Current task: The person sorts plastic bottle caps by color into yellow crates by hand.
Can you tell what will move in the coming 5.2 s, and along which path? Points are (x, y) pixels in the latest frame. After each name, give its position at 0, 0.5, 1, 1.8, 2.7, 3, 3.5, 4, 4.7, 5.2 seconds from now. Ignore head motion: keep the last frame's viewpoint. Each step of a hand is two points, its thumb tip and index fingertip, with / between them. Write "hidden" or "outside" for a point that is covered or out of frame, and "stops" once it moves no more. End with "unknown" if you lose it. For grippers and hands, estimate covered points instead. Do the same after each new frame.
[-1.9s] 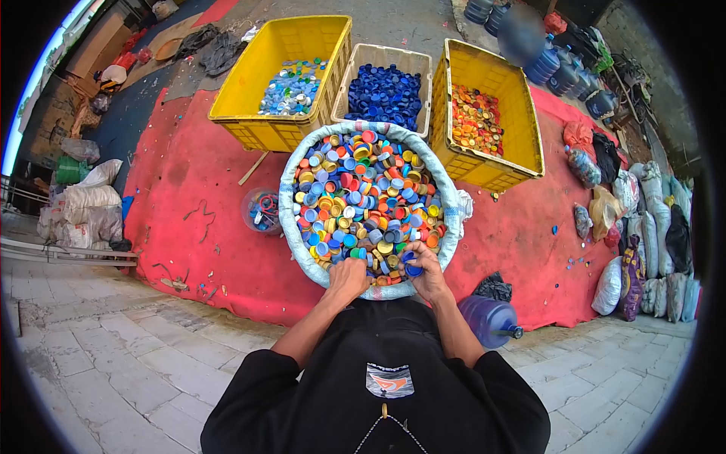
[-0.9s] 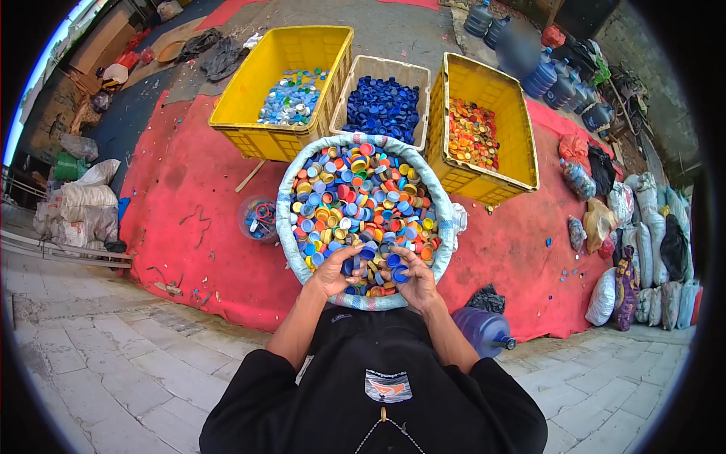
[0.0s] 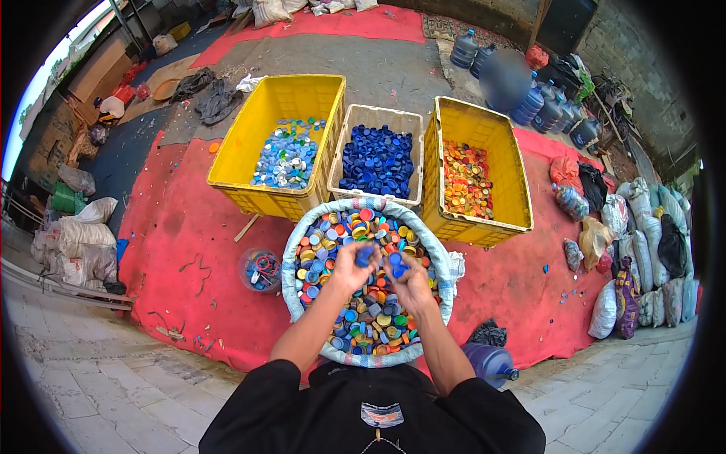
bunch of gold bottle caps: hidden hidden hidden hidden (382, 303) (382, 326) (385, 314) hidden hidden (386, 334)
bunch of gold bottle caps: hidden hidden hidden hidden hidden hidden (340, 297) (302, 327) (311, 313) hidden
left hand: (362, 242)/(372, 242) (303, 246)/(309, 268) outside outside (333, 310)/(328, 286) (342, 305)/(338, 283) (345, 303)/(340, 287) (291, 307)/(299, 310) (323, 316)/(316, 306) (329, 309)/(335, 291)
right hand: (398, 277)/(395, 250) (410, 253)/(422, 239) (394, 303)/(399, 281) (337, 292)/(342, 274) (385, 292)/(384, 284) (387, 309)/(386, 306) (375, 312)/(379, 306) (358, 315)/(363, 297) (362, 311)/(371, 292) (397, 327)/(384, 315)

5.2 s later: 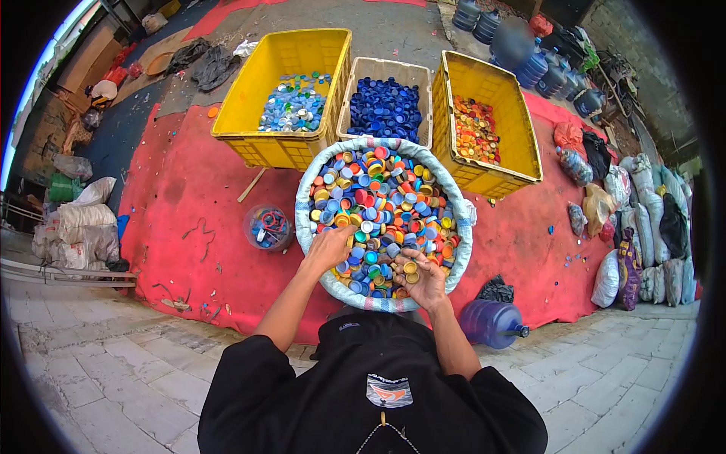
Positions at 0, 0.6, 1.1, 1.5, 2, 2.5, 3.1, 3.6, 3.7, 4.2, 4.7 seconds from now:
bunch of gold bottle caps: (410, 271) (404, 275) (398, 271) (382, 262) (410, 253) (498, 261) (530, 225) hidden hidden hidden hidden
bunch of gold bottle caps: hidden hidden (319, 241) (326, 248) (373, 231) (478, 242) (519, 208) hidden hidden hidden hidden
left hand: (347, 248)/(353, 228) (353, 249)/(355, 229) (315, 219)/(332, 214) (312, 235)/(334, 233) (370, 235)/(381, 221) (474, 228)/(485, 233) (519, 195)/(522, 199) (486, 174)/(492, 177) (456, 188)/(464, 195) (353, 232)/(361, 239) (332, 220)/(336, 221)
right hand: (422, 262)/(406, 250) (412, 267)/(399, 255) (404, 261)/(394, 251) (389, 256)/(380, 244) (410, 267)/(408, 234) (494, 271)/(498, 250) (531, 224)/(529, 218) (521, 238)/(521, 229) (507, 256)/(508, 247) (466, 239)/(472, 228) (448, 230)/(455, 218)

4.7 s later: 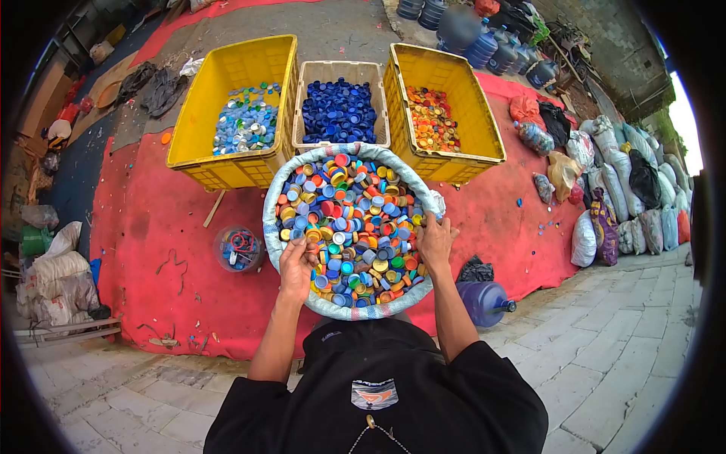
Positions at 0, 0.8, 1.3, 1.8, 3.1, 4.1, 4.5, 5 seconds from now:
bunch of yellow bottle caps: hidden (438, 230) (439, 279) (433, 279) hidden (413, 275) (401, 273) (390, 274)
bunch of pale gold bottle caps: hidden hidden hidden hidden hidden (378, 269) (358, 268) (343, 269)
left hand: (303, 241)/(308, 240) (360, 265)/(354, 259) (385, 274)/(382, 252) (384, 271)/(378, 246) (361, 277)/(354, 274) (377, 278)/(376, 266) (356, 265)/(360, 257) (342, 255)/(349, 251)
right hand: (421, 228)/(426, 215) (436, 234)/(449, 216) (446, 270)/(440, 266) (436, 271)/(430, 265) (384, 276)/(383, 260) (415, 269)/(410, 258) (405, 267)/(396, 256) (397, 273)/(384, 259)

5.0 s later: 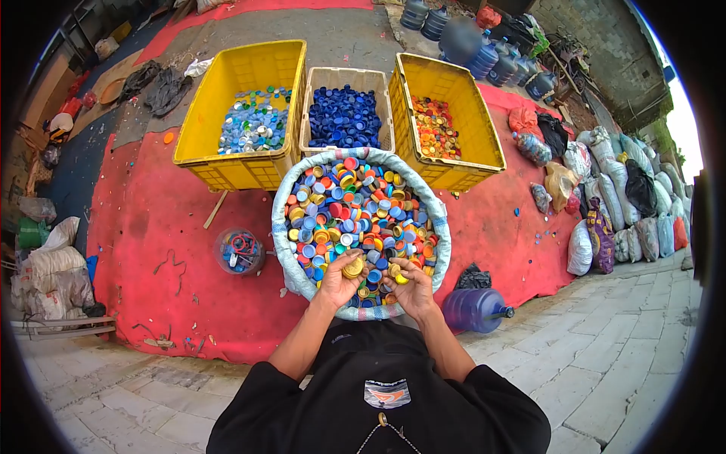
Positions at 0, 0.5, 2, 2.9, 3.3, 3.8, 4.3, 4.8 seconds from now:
bunch of yellow bottle caps: (398, 274) (467, 236) hidden hidden hidden hidden hidden hidden
bunch of pale gold bottle caps: (353, 268) (438, 229) hidden hidden hidden hidden hidden hidden
grey-blue bottle cap: hidden hidden hidden hidden hidden (426, 275) (414, 272) (400, 277)
grey bottle cap: hidden hidden hidden hidden hidden hidden (389, 260) (382, 273)
left hand: (351, 254)/(358, 251) (429, 231)/(438, 213) (427, 265)/(424, 264) (333, 272)/(328, 268) (358, 269)/(350, 262) (380, 262)/(374, 252) (386, 263)/(386, 256) (378, 270)/(383, 269)
right hand: (406, 272)/(393, 259) (470, 252)/(466, 223) (455, 231)/(458, 216) (377, 263)/(378, 237) (389, 263)/(396, 232) (429, 272)/(423, 256) (396, 278)/(400, 249) (385, 284)/(385, 267)

